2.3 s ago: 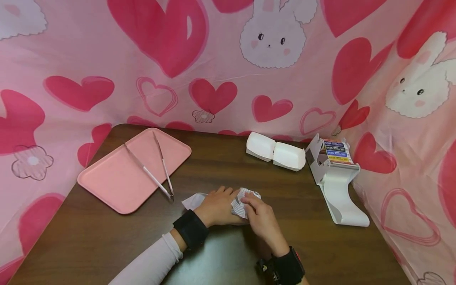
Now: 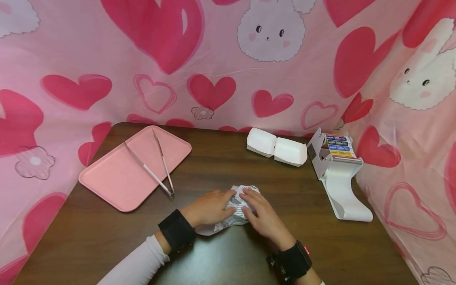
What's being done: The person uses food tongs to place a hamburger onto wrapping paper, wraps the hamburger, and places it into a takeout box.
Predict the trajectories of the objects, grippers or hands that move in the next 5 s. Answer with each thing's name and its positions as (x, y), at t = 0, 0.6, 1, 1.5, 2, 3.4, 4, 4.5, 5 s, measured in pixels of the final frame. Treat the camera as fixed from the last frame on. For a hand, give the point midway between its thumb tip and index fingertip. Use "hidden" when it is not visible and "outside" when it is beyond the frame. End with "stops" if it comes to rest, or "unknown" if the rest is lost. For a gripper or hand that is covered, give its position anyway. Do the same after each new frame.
hamburger in printed wrapping paper: (237, 206) (237, 207) (236, 208) (238, 210) (240, 210) (243, 210) (245, 208) (248, 205) (248, 205)
left hand: (232, 202) (231, 201) (222, 203) (215, 229) (218, 252) (229, 261) (237, 240) (242, 214) (242, 201)

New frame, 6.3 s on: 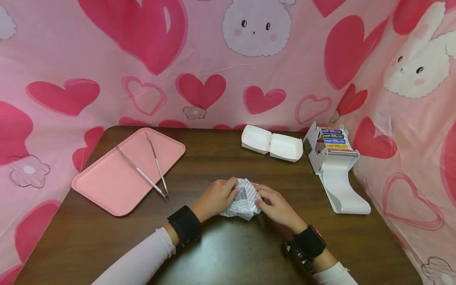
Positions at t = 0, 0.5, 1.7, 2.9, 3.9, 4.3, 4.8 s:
left hand: (235, 191) (235, 191) (241, 203) (244, 210) stops
right hand: (251, 203) (252, 202) (246, 200) (284, 196) (330, 191) (339, 190) (349, 189)

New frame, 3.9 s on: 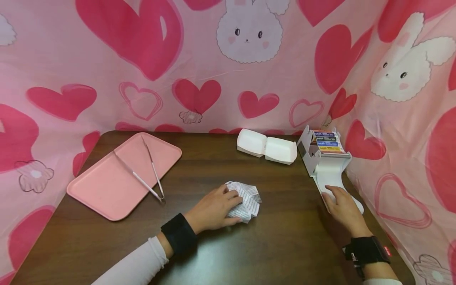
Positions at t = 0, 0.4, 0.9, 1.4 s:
right hand: (323, 192) (332, 191) (342, 190) (349, 195)

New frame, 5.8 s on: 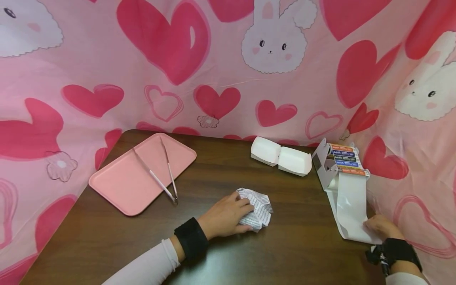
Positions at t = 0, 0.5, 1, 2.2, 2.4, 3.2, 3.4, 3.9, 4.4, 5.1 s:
orange sticker label: (351, 170) (351, 170) (351, 170) (343, 169) (342, 168) (353, 173) (361, 171) (362, 170) (327, 172) (286, 182)

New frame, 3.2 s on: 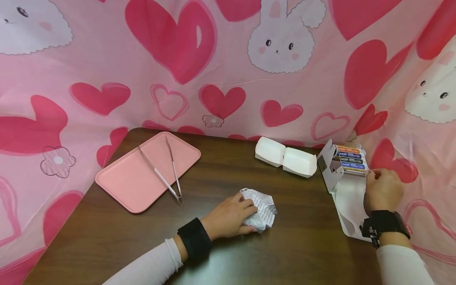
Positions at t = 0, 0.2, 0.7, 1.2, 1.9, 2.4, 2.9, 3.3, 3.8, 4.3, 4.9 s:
orange sticker label: (360, 175) (369, 174) (370, 173) (333, 173) (291, 182) (270, 189) (260, 194) (253, 196) (248, 200) (245, 202) (244, 203)
right hand: (373, 172) (383, 172) (384, 171) (343, 171) (300, 180) (276, 188) (261, 195) (252, 199) (248, 202) (245, 204) (248, 206)

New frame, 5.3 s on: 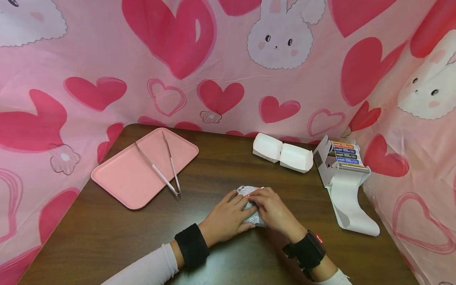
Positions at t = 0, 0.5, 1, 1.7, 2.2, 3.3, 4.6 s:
right hand: (250, 202) (257, 202) (256, 201) (271, 191) (280, 182) (299, 169) (291, 177)

